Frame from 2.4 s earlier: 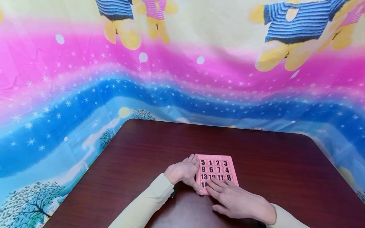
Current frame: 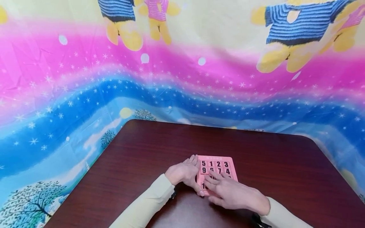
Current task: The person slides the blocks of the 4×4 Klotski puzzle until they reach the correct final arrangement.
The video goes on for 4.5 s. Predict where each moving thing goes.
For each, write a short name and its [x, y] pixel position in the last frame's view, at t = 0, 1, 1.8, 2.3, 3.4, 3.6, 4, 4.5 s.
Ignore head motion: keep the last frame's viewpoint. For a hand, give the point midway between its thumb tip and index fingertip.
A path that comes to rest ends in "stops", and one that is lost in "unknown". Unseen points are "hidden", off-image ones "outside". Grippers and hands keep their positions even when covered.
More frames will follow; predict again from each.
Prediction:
pink number 9 tile: [204, 170] [205, 174] [205, 178] stops
right hand: [207, 191] [208, 184] [207, 173] unknown

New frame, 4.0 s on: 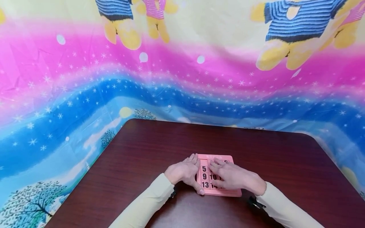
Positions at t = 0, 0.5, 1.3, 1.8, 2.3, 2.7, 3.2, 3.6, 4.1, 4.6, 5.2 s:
right hand: [212, 175] [215, 174] [209, 174] [208, 173] [220, 175] [219, 175] [212, 175] [223, 174] [229, 178] [222, 177] [227, 183]

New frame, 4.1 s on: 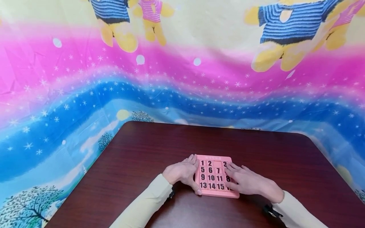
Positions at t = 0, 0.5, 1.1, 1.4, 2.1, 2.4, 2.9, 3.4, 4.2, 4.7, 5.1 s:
pink number 3 tile: [225, 165] [218, 164] stops
pink number 8 tile: [228, 179] [228, 179] [228, 179] [228, 179] [228, 179] [228, 179] [228, 179] [227, 178] [226, 172] stops
right hand: [227, 178] [220, 177] [225, 184] [225, 186] [224, 179] [223, 176] [229, 190] [229, 195] [227, 187] [228, 186] [232, 194]

